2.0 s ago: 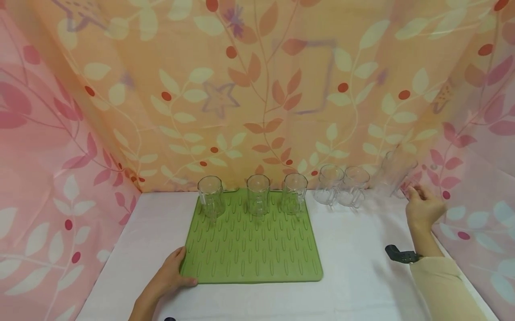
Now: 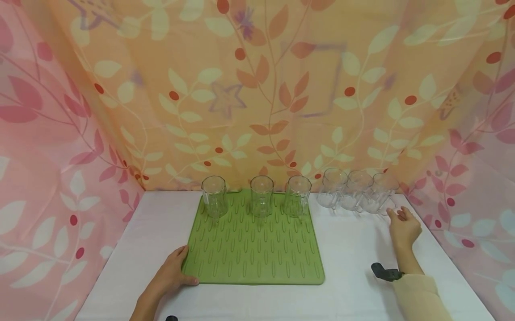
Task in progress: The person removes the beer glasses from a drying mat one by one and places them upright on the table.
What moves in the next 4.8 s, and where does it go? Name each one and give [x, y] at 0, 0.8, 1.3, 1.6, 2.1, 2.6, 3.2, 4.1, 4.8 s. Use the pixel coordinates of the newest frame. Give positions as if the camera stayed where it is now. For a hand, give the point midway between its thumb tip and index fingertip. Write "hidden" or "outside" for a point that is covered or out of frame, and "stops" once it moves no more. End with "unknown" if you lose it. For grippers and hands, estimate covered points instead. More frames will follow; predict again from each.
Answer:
clear glass beer mug: [297, 196] [297, 196] [297, 196] [297, 196] [296, 196] [298, 197] [300, 198] [300, 202] [287, 215]
right hand: [397, 207] [343, 214] [314, 213] [305, 211] [301, 210] [306, 208] [312, 208] [319, 212] [308, 225]

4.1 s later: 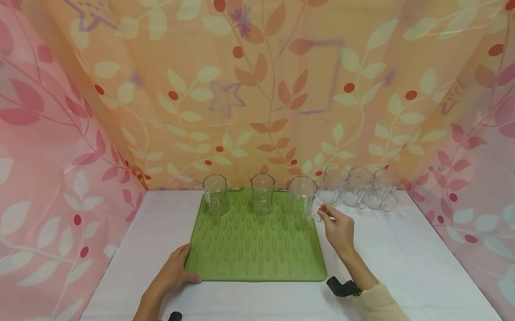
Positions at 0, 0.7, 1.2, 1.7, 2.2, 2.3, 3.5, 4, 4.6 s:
clear glass beer mug: [301, 200] [288, 213] [283, 219] [282, 220] [282, 221] [283, 220] [279, 218] [277, 218] [276, 221]
right hand: [320, 209] [309, 222] [304, 228] [303, 230] [303, 229] [303, 229] [301, 231] [298, 232] [296, 234]

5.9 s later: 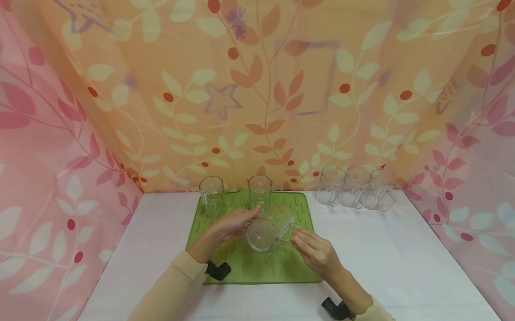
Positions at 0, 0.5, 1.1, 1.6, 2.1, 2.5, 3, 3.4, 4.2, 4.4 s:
left hand: [261, 213] [268, 217] [268, 219] [267, 218] [266, 218] [264, 218] [262, 217] [259, 220] [262, 228] [262, 228]
right hand: [290, 243] [290, 244] [289, 243] [288, 244] [285, 247] [286, 241] [293, 233] stops

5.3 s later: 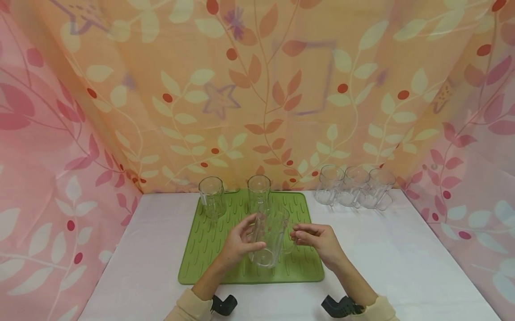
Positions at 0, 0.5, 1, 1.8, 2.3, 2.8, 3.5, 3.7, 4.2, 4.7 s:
clear glass beer mug: [270, 237] [271, 237] [277, 232] [298, 217] [313, 214] [328, 214] [343, 213] stops
left hand: [262, 230] [264, 230] [265, 228] [247, 234] [227, 239] [207, 243] [188, 259] [187, 262] [187, 270] [187, 271]
right hand: [293, 232] [294, 231] [301, 229] [322, 223] [338, 223] [351, 225] [363, 227] stops

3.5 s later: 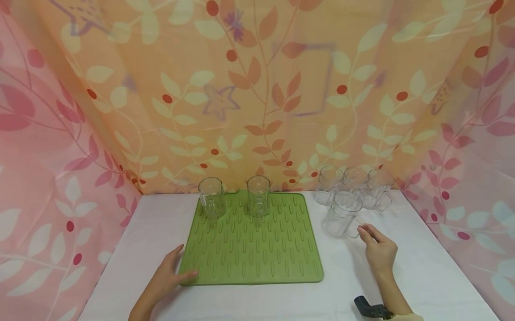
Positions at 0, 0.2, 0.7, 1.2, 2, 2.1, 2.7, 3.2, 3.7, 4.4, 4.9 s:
left hand: [187, 260] [186, 263] [187, 271] stops
right hand: [363, 228] [363, 229] [361, 230] [360, 229] [368, 228] [367, 226] [332, 212] [291, 210] [266, 214] [254, 213] [263, 211]

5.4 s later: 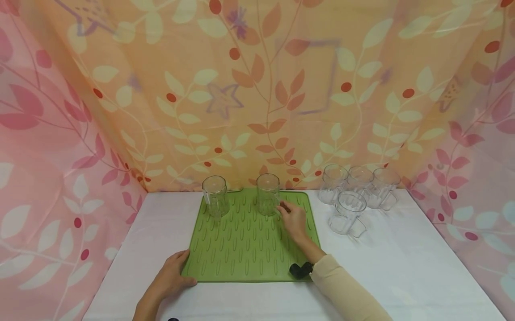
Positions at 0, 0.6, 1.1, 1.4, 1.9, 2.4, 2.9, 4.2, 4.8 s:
clear glass beer mug: [268, 194] [268, 194] [268, 198] [268, 200] [269, 204] [271, 207] [274, 212] [279, 223] [278, 223]
right hand: [276, 205] [278, 203] [279, 207] [281, 208] [284, 212] [289, 216] [294, 222] [299, 233] [299, 234]

